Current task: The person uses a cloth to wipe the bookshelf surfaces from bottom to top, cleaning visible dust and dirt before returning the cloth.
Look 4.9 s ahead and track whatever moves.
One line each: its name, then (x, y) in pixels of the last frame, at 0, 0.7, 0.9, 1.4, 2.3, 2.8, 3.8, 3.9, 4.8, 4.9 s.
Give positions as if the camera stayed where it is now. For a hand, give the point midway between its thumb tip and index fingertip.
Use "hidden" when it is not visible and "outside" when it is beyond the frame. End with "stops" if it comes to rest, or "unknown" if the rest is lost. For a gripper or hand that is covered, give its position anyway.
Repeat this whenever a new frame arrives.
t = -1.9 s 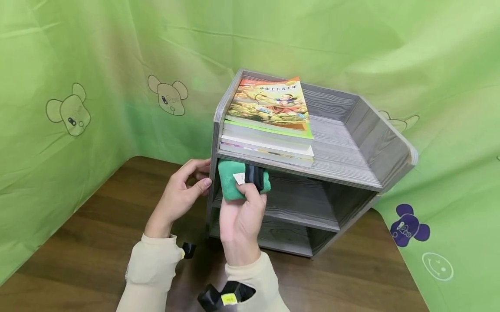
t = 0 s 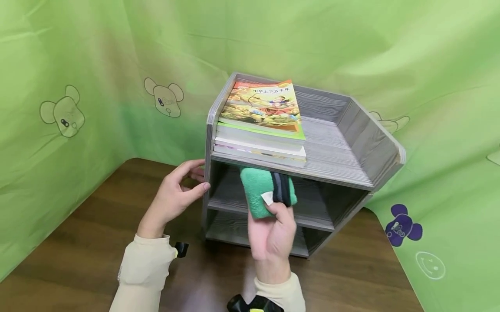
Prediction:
green cloth with black trim: (267, 191) (266, 184) (282, 196) (294, 196) (324, 199) (340, 203) (357, 216) (371, 229) (331, 150) (332, 149)
left hand: (210, 176) (211, 187) stops
right hand: (274, 189) (276, 185) (288, 194) (302, 194) (334, 194) (348, 195) (370, 217) (385, 229) (352, 169) (352, 170)

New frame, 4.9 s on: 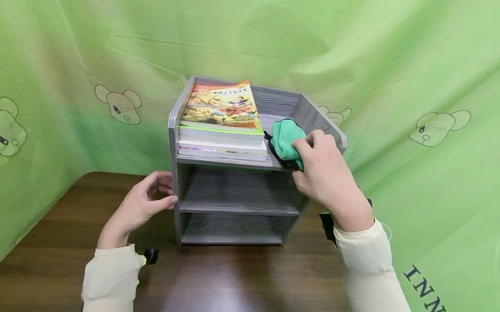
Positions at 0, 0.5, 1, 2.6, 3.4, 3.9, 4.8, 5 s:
green cloth with black trim: (287, 142) (286, 140) (281, 133) (283, 135) (288, 136) (284, 138) (276, 144) (270, 124)
right hand: (306, 159) (304, 157) (304, 153) (304, 144) (308, 147) unknown

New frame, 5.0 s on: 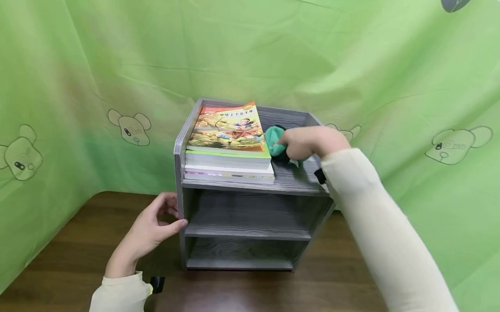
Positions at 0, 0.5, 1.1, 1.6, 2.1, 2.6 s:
green cloth with black trim: (277, 143) (277, 146) (274, 138) (278, 149) (280, 153) (277, 135)

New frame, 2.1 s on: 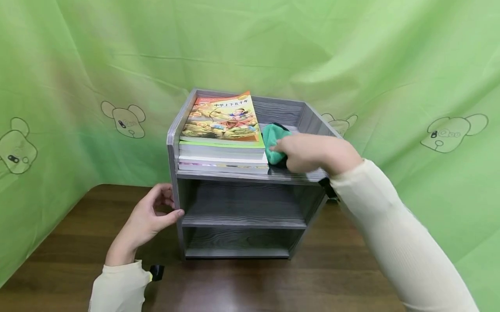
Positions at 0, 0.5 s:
green cloth with black trim: (274, 144) (272, 126)
right hand: (287, 154) (286, 136)

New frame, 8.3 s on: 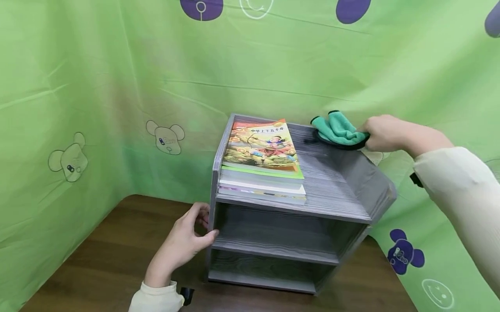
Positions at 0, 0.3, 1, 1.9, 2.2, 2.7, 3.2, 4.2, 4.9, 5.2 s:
green cloth with black trim: (339, 132) (353, 149) (375, 157) (362, 171) (367, 173) (377, 195) (365, 233) (316, 294) (338, 310) (345, 277)
right hand: (374, 142) (396, 163) (407, 163) (407, 179) (411, 189) (407, 226) (388, 264) outside (361, 306) (368, 265)

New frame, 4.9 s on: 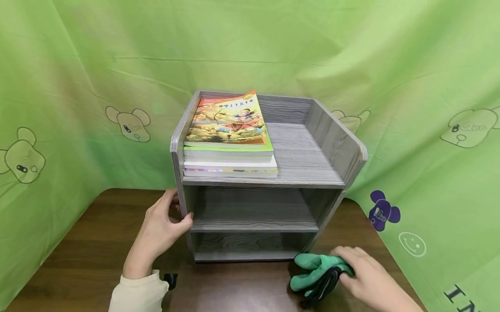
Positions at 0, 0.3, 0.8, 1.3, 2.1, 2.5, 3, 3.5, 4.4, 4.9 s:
green cloth with black trim: (319, 276) (323, 245) (323, 239) (323, 235) (280, 218) (196, 199) (202, 196) (253, 194) (210, 192) (297, 204)
right hand: (340, 269) (344, 231) (347, 231) (338, 225) (291, 207) (205, 198) (210, 191) (264, 194) (219, 190) (306, 193)

